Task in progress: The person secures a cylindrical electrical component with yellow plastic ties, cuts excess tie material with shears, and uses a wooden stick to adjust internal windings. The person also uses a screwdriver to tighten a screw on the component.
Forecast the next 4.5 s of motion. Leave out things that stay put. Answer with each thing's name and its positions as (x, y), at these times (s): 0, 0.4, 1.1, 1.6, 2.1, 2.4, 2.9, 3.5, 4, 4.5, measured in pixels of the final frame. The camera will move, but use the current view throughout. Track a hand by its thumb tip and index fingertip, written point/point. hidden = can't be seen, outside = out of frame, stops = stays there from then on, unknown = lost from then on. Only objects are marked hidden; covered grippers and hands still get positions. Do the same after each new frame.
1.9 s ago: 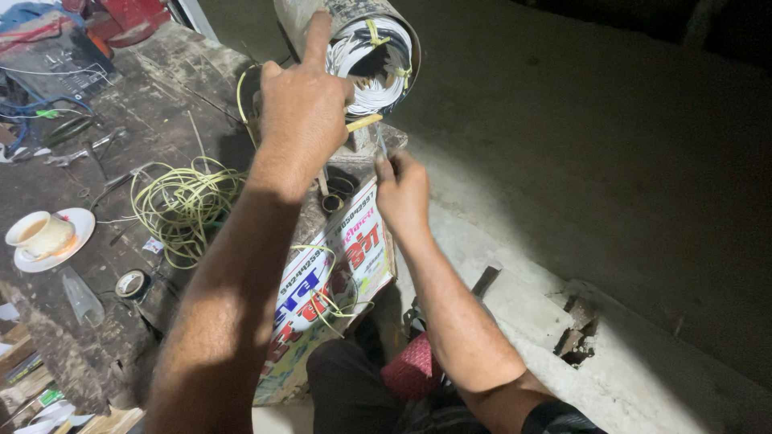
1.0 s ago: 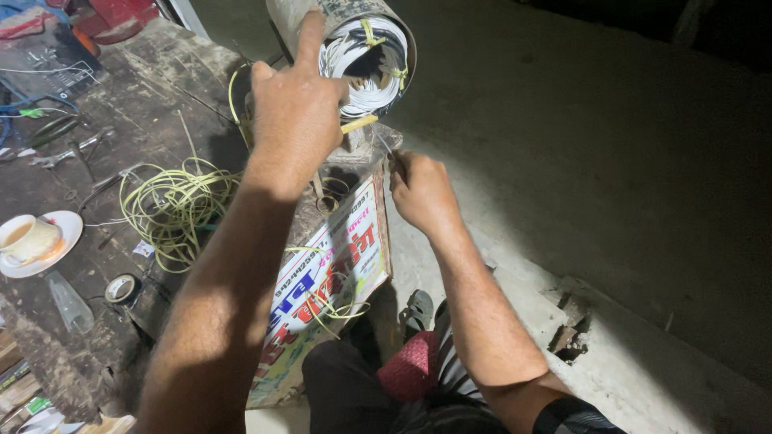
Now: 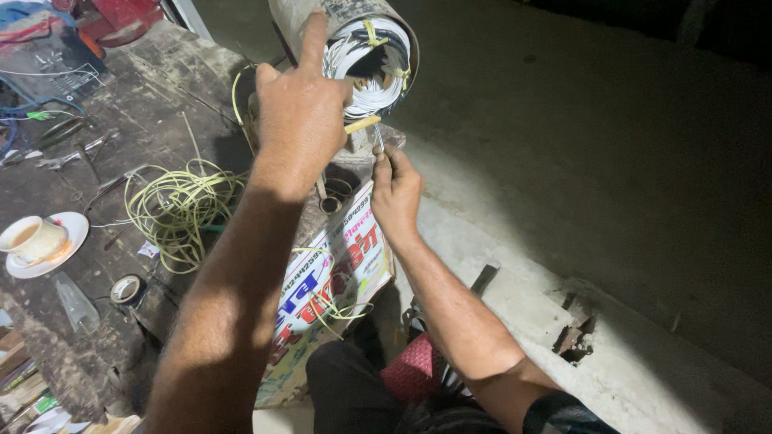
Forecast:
green-handled screwdriver: (381, 145) (386, 136) (408, 126) (406, 122) (400, 124) (394, 135) (397, 142) (389, 144) stops
yellow plastic tie strip: (340, 312) (340, 312) (340, 312) (340, 312) (340, 312) (340, 312) (340, 312) (340, 312) (373, 304) (426, 271)
left hand: (333, 116)/(349, 94) (331, 110)/(347, 90) (332, 112)/(352, 92) (329, 116)/(347, 100) (328, 121)/(351, 103) (334, 121)/(354, 104) (344, 115)/(355, 101) (288, 238)/(287, 248) (360, 280)/(353, 277) (382, 255)/(398, 262)
right hand: (382, 155)/(379, 148) (384, 143)/(373, 138) (421, 134)/(413, 129) (413, 147)/(410, 125) (399, 151)/(404, 126) (383, 145)/(392, 132) (385, 139)/(403, 122) (380, 257)/(377, 255) (411, 366)/(412, 359) (431, 313)/(410, 282)

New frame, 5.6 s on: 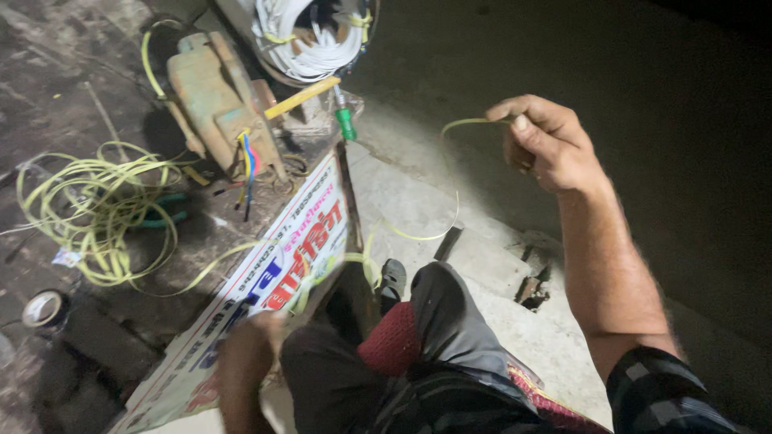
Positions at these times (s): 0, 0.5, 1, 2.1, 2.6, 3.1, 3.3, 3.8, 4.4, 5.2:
yellow plastic tie strip: (451, 181) (409, 179) (440, 214) (403, 305) (392, 289) (413, 297) (408, 288) (397, 240) (395, 253) (416, 346)
left hand: (280, 311)/(276, 319) (420, 231)/(376, 177) (452, 256)/(459, 244) (400, 246)/(392, 240) (384, 230)/(374, 224) (385, 218)/(368, 212) (381, 227)/(369, 216) (393, 254)/(382, 226) (389, 267)/(385, 247) (422, 319)/(394, 260)
right hand: (520, 122)/(496, 121) (506, 166)/(473, 157) (557, 180)/(516, 165) (416, 227)/(411, 236) (395, 211)/(390, 211) (392, 211)/(383, 215) (398, 214)/(392, 213) (422, 237)/(414, 228) (416, 256)/(407, 242) (441, 295)/(438, 290)

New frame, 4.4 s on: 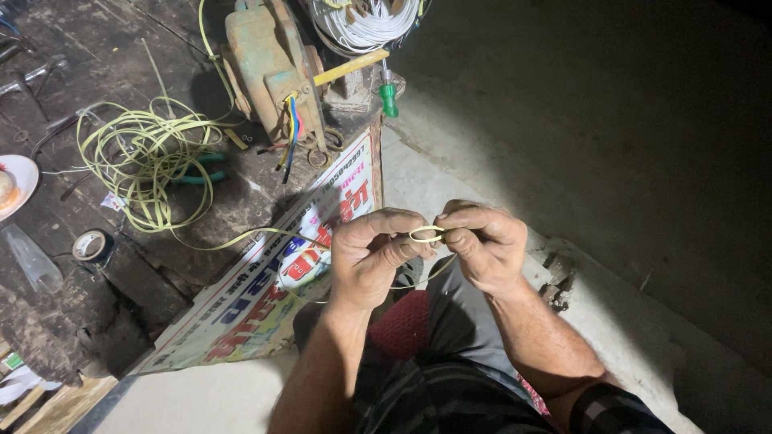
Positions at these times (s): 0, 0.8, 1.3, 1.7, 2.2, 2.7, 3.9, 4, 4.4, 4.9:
green-handled screwdriver: (388, 93) (388, 93) (388, 93) (388, 93) (388, 93) (388, 93) (390, 90) (387, 85) (389, 92) (387, 126)
yellow plastic tie strip: (426, 235) (440, 331) (462, 279) (454, 278) (457, 248) (439, 225) outside outside outside (405, 16)
left hand: (419, 248)/(417, 227) (454, 303)/(433, 241) (462, 431)/(423, 368) (463, 424)/(427, 374) (450, 268)/(446, 230) (428, 223)/(427, 215) (385, 99)/(384, 89) (386, 84)/(389, 77) (387, 91)/(394, 97) (406, 124)/(393, 102)
right hand: (450, 240)/(441, 225) (477, 283)/(473, 276) (553, 379)/(541, 362) (545, 374)/(535, 353) (466, 247)/(467, 238) (443, 232)/(448, 227) (390, 4)/(404, 2) (390, 2)/outside (373, 2)/outside (396, 28)/(398, 6)

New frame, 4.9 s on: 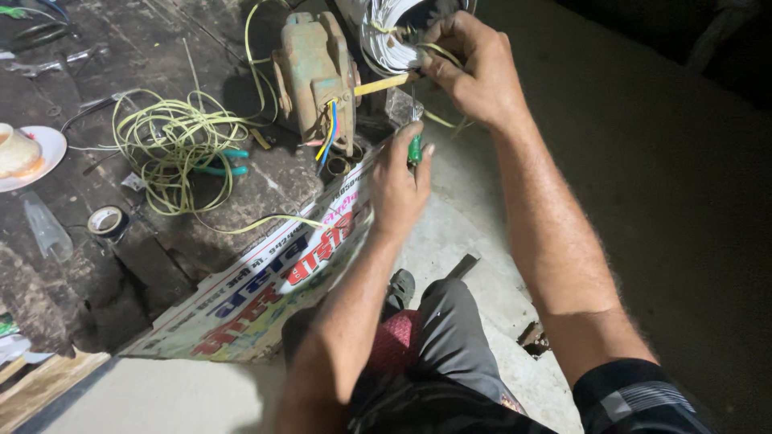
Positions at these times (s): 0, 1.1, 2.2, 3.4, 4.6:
green-handled screwdriver: (415, 142) (424, 226) (303, 158) stops
yellow plastic tie strip: (439, 53) (423, 81) (454, 60) (451, 69) (447, 65)
left hand: (429, 144)/(420, 123) (447, 207)/(433, 216) (382, 176)/(382, 169) (416, 126)/(410, 116) (407, 127)/(407, 103)
right hand: (430, 61)/(434, 44) (430, 51)/(436, 40) (465, 104)/(460, 106) (453, 107)/(454, 111) (434, 98)/(432, 99)

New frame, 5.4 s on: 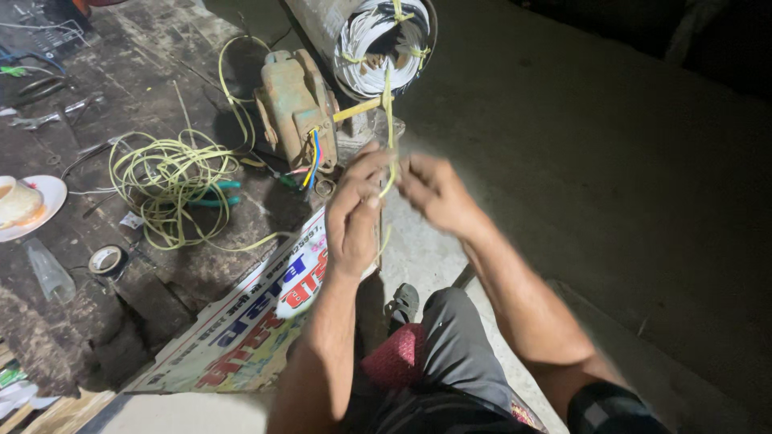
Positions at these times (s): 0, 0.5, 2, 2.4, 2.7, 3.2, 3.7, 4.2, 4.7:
yellow plastic tie strip: (390, 139) (386, 126) (400, 101) (391, 106) (383, 115) (393, 117) stops
left hand: (373, 193)/(381, 195) (388, 198)/(392, 195) outside outside (386, 173)/(390, 185) (389, 162)/(392, 175) (406, 142)/(411, 161) (386, 137)/(391, 149) (382, 154)/(386, 166)
right hand: (398, 177)/(400, 187) (438, 143)/(430, 143) (403, 128)/(397, 127) (393, 124)/(386, 118) (383, 113)/(377, 127) (398, 138)/(394, 156) (390, 111)/(395, 137) (390, 111)/(390, 130) (398, 165)/(390, 135)

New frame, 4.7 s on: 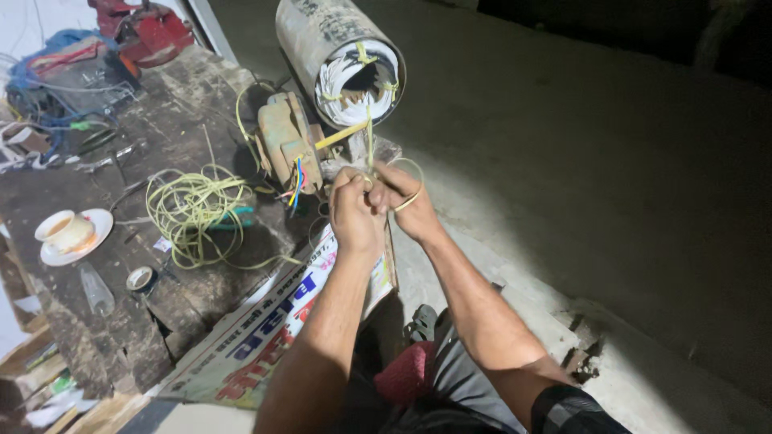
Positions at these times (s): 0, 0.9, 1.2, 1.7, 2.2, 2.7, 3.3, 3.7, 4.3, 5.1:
yellow plastic tie strip: (370, 151) (378, 139) (376, 146) (377, 145) (381, 144) (390, 158) (380, 157) (374, 161) (377, 151) (382, 135)
left hand: (356, 181)/(361, 190) (378, 161)/(380, 144) (379, 164)/(376, 167) (405, 184)/(410, 184) (356, 68)/(371, 79) (351, 131)/(363, 101) (392, 188)/(390, 185) (375, 214)/(376, 211) (375, 177)/(384, 164) (304, 148)/(308, 141)
right hand: (380, 190)/(372, 165) (385, 159)/(387, 173) (388, 169)/(383, 178) (381, 193)/(389, 178) (390, 168)/(391, 173) (403, 183)/(403, 182) (386, 208)/(388, 200) (391, 201)/(384, 185) (399, 172)/(390, 164) (416, 140)/(431, 147)

